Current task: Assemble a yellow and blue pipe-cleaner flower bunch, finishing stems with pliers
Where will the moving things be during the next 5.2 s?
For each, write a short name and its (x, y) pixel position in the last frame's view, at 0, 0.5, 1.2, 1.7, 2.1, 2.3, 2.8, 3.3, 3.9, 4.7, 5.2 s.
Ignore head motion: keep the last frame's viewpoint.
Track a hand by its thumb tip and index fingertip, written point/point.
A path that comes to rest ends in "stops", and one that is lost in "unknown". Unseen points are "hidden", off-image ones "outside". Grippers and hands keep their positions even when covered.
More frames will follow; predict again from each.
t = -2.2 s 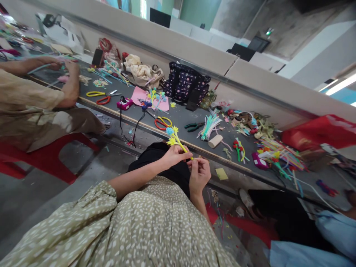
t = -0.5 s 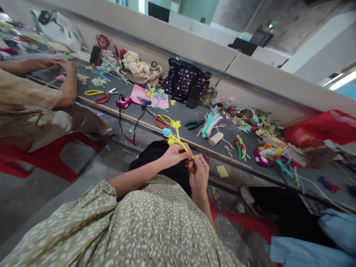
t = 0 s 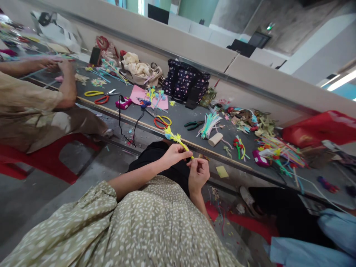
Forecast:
yellow and blue pipe-cleaner flower bunch: (177, 139) (177, 141) (178, 143) (176, 141) (175, 142) (175, 143) (175, 146) (174, 135) (177, 131) (166, 130) (165, 131)
left hand: (195, 154)/(191, 155) (194, 154)/(190, 156) (194, 157)/(190, 158) (194, 152)/(189, 155) (194, 154)/(190, 156) (194, 154)/(190, 158) (193, 156)/(191, 160) (189, 147)/(185, 150) (186, 143)/(182, 145) (181, 138)/(176, 141) (180, 139)/(177, 141)
right hand: (195, 160)/(193, 162) (195, 157)/(194, 165) (193, 157)/(196, 166) (194, 158)/(194, 158) (194, 158)/(194, 159) (195, 158)/(194, 159) (194, 158)/(194, 163) (192, 157)/(190, 158) (184, 150)/(181, 151) (183, 144)/(181, 145) (185, 144)/(183, 145)

